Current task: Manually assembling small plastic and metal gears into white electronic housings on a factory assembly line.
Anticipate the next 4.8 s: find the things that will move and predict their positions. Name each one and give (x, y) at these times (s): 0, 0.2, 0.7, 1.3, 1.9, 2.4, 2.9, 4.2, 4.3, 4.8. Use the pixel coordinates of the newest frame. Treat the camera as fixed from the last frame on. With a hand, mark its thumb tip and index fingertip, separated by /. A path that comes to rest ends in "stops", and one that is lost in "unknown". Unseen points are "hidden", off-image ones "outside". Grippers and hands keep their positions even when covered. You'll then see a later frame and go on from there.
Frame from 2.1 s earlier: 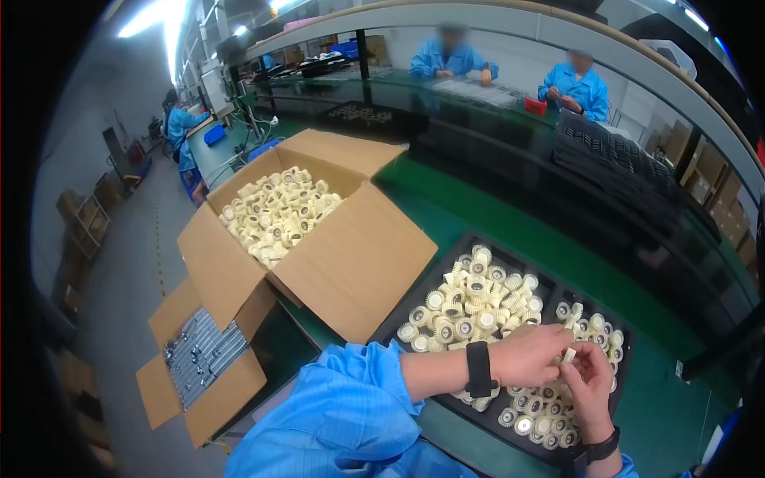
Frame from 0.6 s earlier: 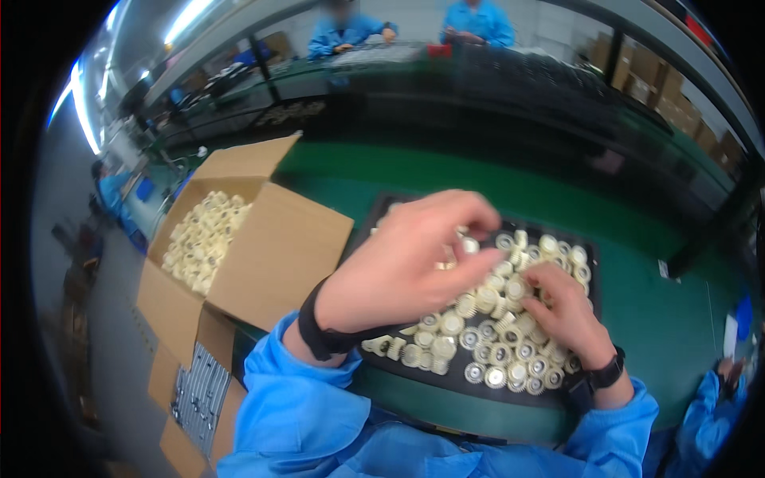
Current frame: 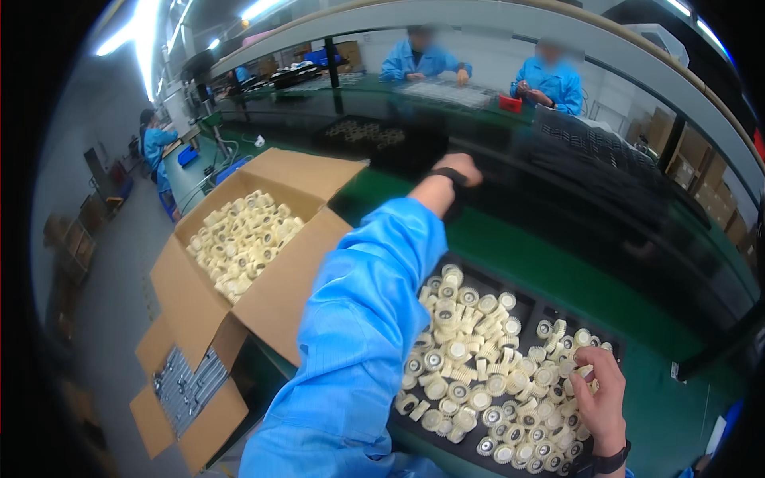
black compartment tray with arranged gears: (377, 136) (377, 136) (406, 141) (452, 162) (548, 268) (546, 342) (548, 407) stops
cream plastic gear: hidden hidden hidden hidden (568, 278) (568, 278) (553, 385) (554, 397) stops
left hand: (477, 179)/(466, 174) (427, 173)/(417, 169) (430, 181)/(431, 162) (490, 224)/(486, 204) (584, 378)/(593, 352) (462, 240)/(452, 204) (563, 403)/(583, 385) (565, 424)/(591, 402) (564, 426)/(591, 405) (557, 425)/(585, 404)
right hand: (577, 379)/(582, 358) (586, 373)/(589, 352) (592, 370)/(596, 351) (593, 360)/(598, 334) (610, 334)/(599, 332) (641, 421)/(642, 407) (611, 458)/(611, 427) stops

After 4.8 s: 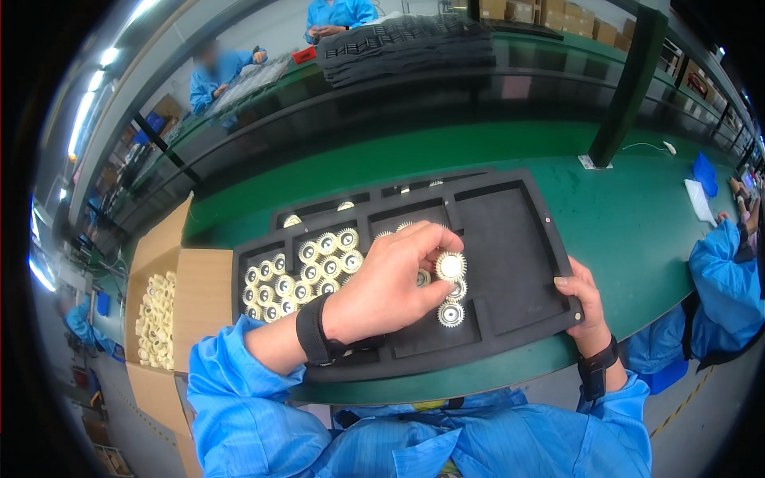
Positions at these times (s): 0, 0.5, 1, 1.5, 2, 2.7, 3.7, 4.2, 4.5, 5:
black compartment tray with arranged gears: (406, 276) (396, 283) (382, 288) (397, 255) (316, 207) (149, 302) (155, 318) stops
white housing with wire: hidden hidden hidden (186, 218) (186, 218) (186, 218) (186, 218) (186, 218) (205, 213) (253, 202)
cream plastic gear: (451, 265) (425, 275) (388, 277) (388, 277) (388, 277) hidden hidden hidden hidden hidden
cream plastic gear: hidden hidden hidden hidden hidden hidden hidden (416, 238) (389, 256) (395, 274)
left hand: (445, 285)/(458, 248) (416, 297)/(415, 256) (255, 346)/(234, 323) (259, 306)/(256, 287) (158, 313)/(166, 279) (119, 318)/(120, 310) (317, 298)/(314, 270) (275, 158)/(260, 172) (301, 160)/(284, 169) (297, 151)/(284, 151)
right hand: (561, 282)/(539, 250) (567, 282)/(544, 254) (561, 277)/(547, 249) (569, 237)/(562, 214) (654, 174)/(630, 155) (189, 318)/(195, 305) (477, 241)/(467, 226) (442, 244)/(421, 226) (412, 271)/(392, 254) (430, 279)/(402, 267)

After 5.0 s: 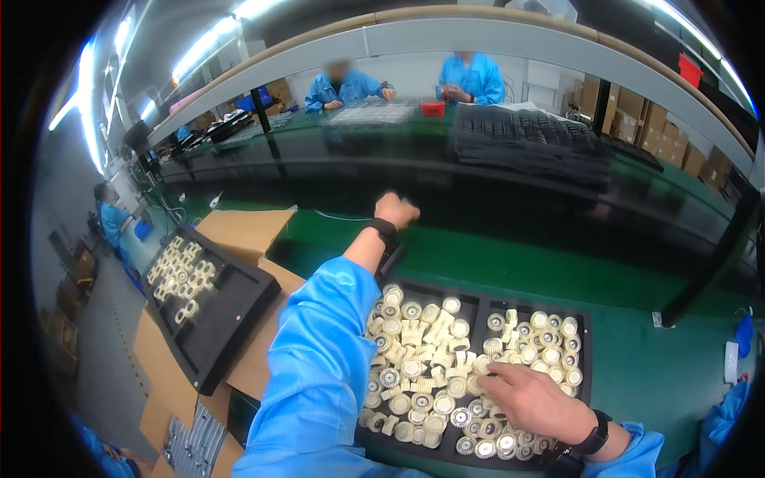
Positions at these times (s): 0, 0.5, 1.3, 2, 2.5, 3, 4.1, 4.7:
white housing with wire: (376, 268) (477, 305) (496, 353) (497, 359) (488, 327) (460, 246) (622, 291) (622, 291)
cream plastic gear: (478, 382) (514, 364) (517, 354) (513, 364) (488, 330) (461, 251) (625, 298) (625, 298)
left hand: (415, 215)/(401, 208) (486, 297)/(490, 284) (488, 340)/(510, 343) (494, 361)/(509, 347) (480, 315)/(502, 310) (465, 256)/(448, 246) (509, 356)/(535, 350) (515, 374)/(523, 364)
right hand: (506, 396)/(489, 380) (522, 385)/(514, 355) (523, 367)/(518, 338) (513, 377)/(513, 352) (526, 363)/(531, 341) (513, 381)/(494, 363) (528, 374)/(529, 348) (526, 368)/(526, 337)

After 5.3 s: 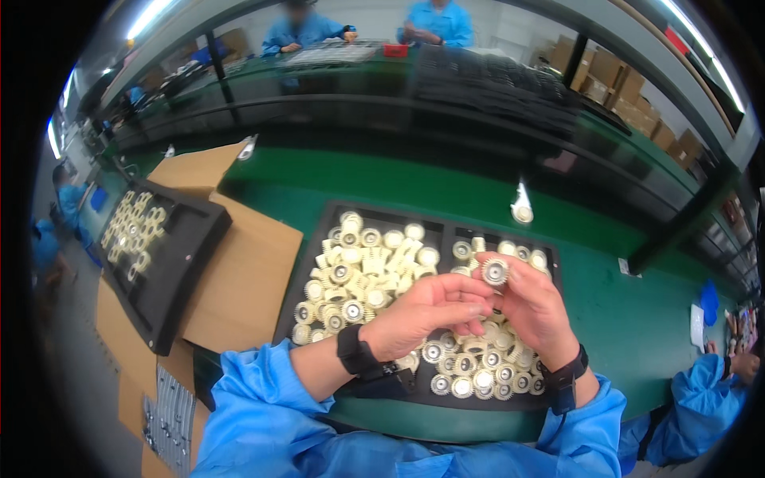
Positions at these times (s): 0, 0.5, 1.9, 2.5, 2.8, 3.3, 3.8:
white housing with wire: (247, 148) (247, 148) (247, 148) (335, 148) (348, 153) (397, 176) (434, 327)
cream plastic gear: (495, 271) (506, 275) (502, 275) (506, 269) (502, 269) (503, 274) (522, 278)
left hand: (483, 306)/(494, 295) (496, 299)/(503, 292) (547, 197)/(527, 191) (338, 157)/(321, 155) (352, 162)/(345, 157) (439, 143)/(443, 144) (496, 285)/(508, 283)
right hand: (521, 272)/(490, 256) (525, 269)/(516, 253) (511, 277)/(506, 257) (506, 287)/(505, 262) (508, 282)/(507, 261) (524, 261)/(518, 241) (531, 279)/(532, 243)

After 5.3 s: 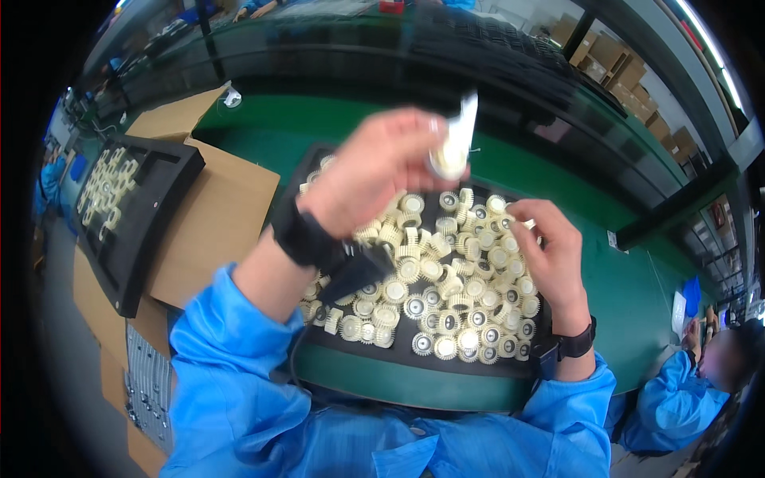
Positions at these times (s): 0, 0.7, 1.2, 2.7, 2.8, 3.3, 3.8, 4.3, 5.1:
white housing with wire: (454, 143) (422, 132) (548, 186) stops
white housing with wire: (231, 97) (231, 97) (231, 97) (386, 60) (406, 67) (464, 245) (450, 240) (444, 257) (473, 24)
cream plastic gear: (447, 159) (419, 139) (549, 194) stops
cream plastic gear: hidden hidden (472, 256) (490, 242) (496, 238) (485, 244) (471, 250) (455, 265) (470, 28)
left hand: (440, 127)/(457, 134) (421, 130)/(418, 134) (339, 106)/(323, 110) (407, 84)/(411, 89) (415, 97)/(426, 103) (440, 215)/(464, 228) (445, 231)/(459, 236) (451, 249)/(454, 255) (437, 10)/(448, 16)
right hand: (512, 228)/(513, 210) (472, 254)/(480, 228) (461, 266)/(463, 239) (490, 257)/(491, 224) (491, 252)/(491, 214) (488, 249)/(477, 220) (477, 263)/(474, 228) (461, 280)/(463, 248) (492, 249)/(487, 233)

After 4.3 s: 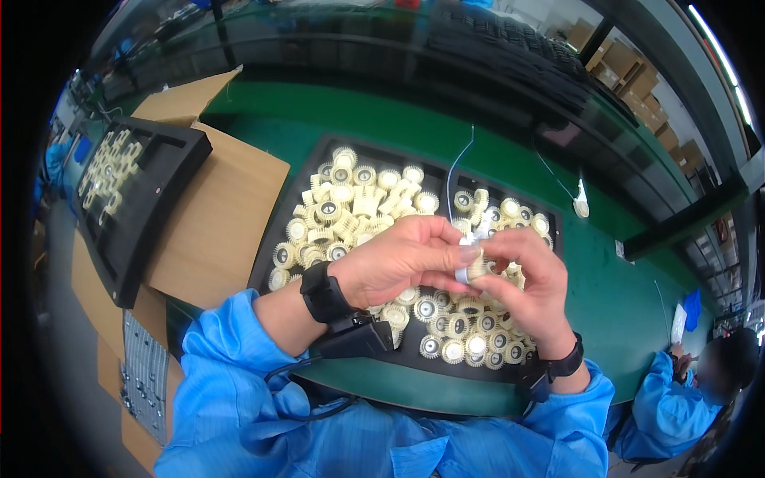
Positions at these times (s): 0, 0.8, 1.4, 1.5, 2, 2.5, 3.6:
white housing with wire: (469, 257) (525, 18) (443, 102) (474, 109) stops
cream plastic gear: (477, 265) (522, 22) (439, 107) (471, 114) stops
cream plastic gear: hidden (500, 240) (494, 235) (502, 224) (508, 243) (488, 238) (487, 243)
left hand: (473, 248)/(473, 254) (469, 2)/(479, 9) (415, 89)/(400, 94) (432, 77)/(419, 80) (500, 259)/(518, 221) (489, 256)/(490, 216) (493, 262)/(482, 233)
right hand: (479, 281)/(483, 247) (509, 250)/(505, 233) (496, 251)/(500, 228) (502, 237)/(504, 214) (522, 247)/(503, 214) (510, 240)/(484, 217) (514, 243)/(483, 228)

